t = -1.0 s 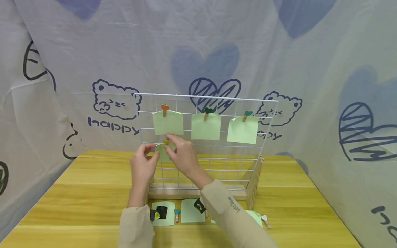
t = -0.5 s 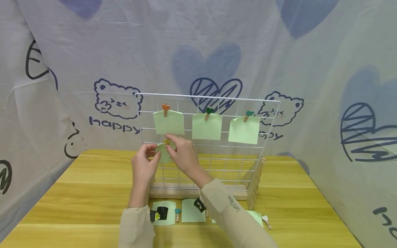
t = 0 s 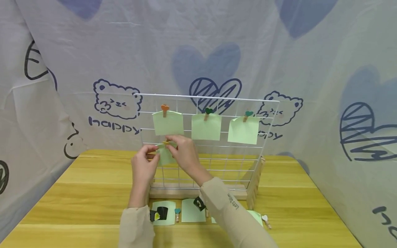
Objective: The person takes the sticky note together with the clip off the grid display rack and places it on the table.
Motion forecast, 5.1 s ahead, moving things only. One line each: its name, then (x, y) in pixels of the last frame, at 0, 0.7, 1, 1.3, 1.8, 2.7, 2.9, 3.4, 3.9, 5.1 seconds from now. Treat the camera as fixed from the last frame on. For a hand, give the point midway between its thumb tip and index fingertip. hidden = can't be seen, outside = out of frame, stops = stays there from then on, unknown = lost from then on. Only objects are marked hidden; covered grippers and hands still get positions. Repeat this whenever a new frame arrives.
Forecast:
light green sticky note: (166, 155) (166, 157) (166, 156) (166, 157) (166, 157) (167, 159) (167, 160) (163, 164) (156, 173) (134, 195)
yellow heart clip: (167, 143) (166, 143) (166, 144) (166, 143) (166, 143) (172, 143) (175, 145) (177, 151) (178, 160) (165, 181)
left hand: (159, 150) (159, 151) (159, 151) (159, 150) (158, 151) (156, 155) (155, 156) (152, 160) (145, 168) (125, 187)
right hand: (166, 140) (167, 141) (166, 141) (167, 141) (167, 139) (172, 141) (175, 143) (177, 149) (176, 156) (165, 176)

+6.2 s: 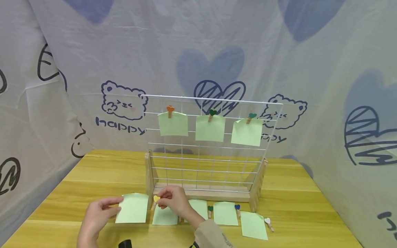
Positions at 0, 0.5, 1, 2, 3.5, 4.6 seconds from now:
light green sticky note: (133, 209) (128, 215) (129, 218) (130, 222) (119, 227) (119, 227)
yellow heart clip: (156, 201) (150, 209) (149, 215) (148, 220) stops
left hand: (125, 200) (121, 205) (122, 210) (122, 214) (140, 186) (156, 160)
right hand: (159, 196) (153, 203) (152, 208) (151, 213) (160, 192) (164, 164)

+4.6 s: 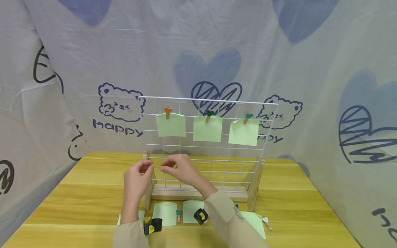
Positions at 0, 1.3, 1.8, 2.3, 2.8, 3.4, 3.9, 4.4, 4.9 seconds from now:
orange heart clip: (168, 112) (168, 112) (168, 112) (169, 110) (168, 112) (168, 113) (169, 115) (173, 113) (181, 109)
left hand: (154, 161) (158, 135) (159, 129) (161, 127) (161, 127) (161, 129) (160, 128) (161, 130) (159, 133)
right hand: (162, 165) (171, 119) (169, 112) (167, 110) (166, 111) (166, 113) (166, 115) (172, 111) (179, 107)

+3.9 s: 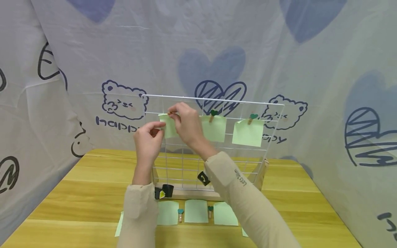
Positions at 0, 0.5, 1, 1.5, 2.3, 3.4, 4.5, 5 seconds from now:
light green sticky note: (169, 126) (172, 126) (174, 129) (171, 133) (170, 147) (169, 164) (165, 184) (162, 196)
orange heart clip: (172, 114) (177, 111) (185, 108) (186, 119) (190, 134) (193, 154) (191, 173) (190, 183)
left hand: (163, 127) (164, 129) (163, 132) (160, 136) (159, 148) (158, 164) (155, 177) (151, 186)
right hand: (170, 113) (175, 109) (183, 105) (187, 115) (188, 132) (191, 152) (190, 168) (189, 178)

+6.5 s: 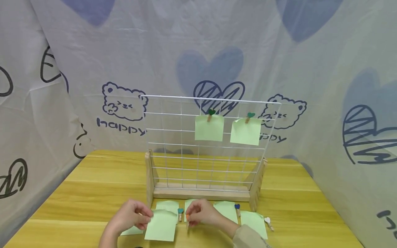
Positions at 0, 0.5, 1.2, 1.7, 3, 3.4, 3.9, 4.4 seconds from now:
light green sticky note: (161, 226) (164, 230) (164, 233) (166, 234) (174, 231) stops
orange heart clip: (188, 222) (188, 231) stops
left hand: (153, 213) (155, 218) (156, 223) (156, 225) (160, 214) (168, 207) (180, 200) (187, 185)
right hand: (186, 212) (185, 221) (185, 223) (185, 223) (189, 214) (192, 207) (197, 199) (203, 185)

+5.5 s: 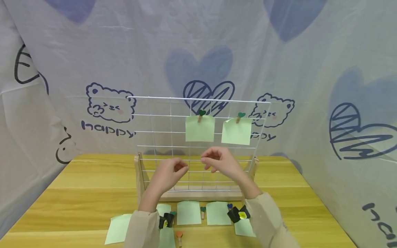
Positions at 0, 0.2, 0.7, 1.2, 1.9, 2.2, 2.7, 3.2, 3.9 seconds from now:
left hand: (187, 166) (188, 163) (188, 155) (188, 147) (187, 134) (184, 129) (187, 128) stops
right hand: (200, 157) (200, 154) (201, 144) (203, 132) (204, 119) (204, 114) (201, 111) (196, 113) (197, 113)

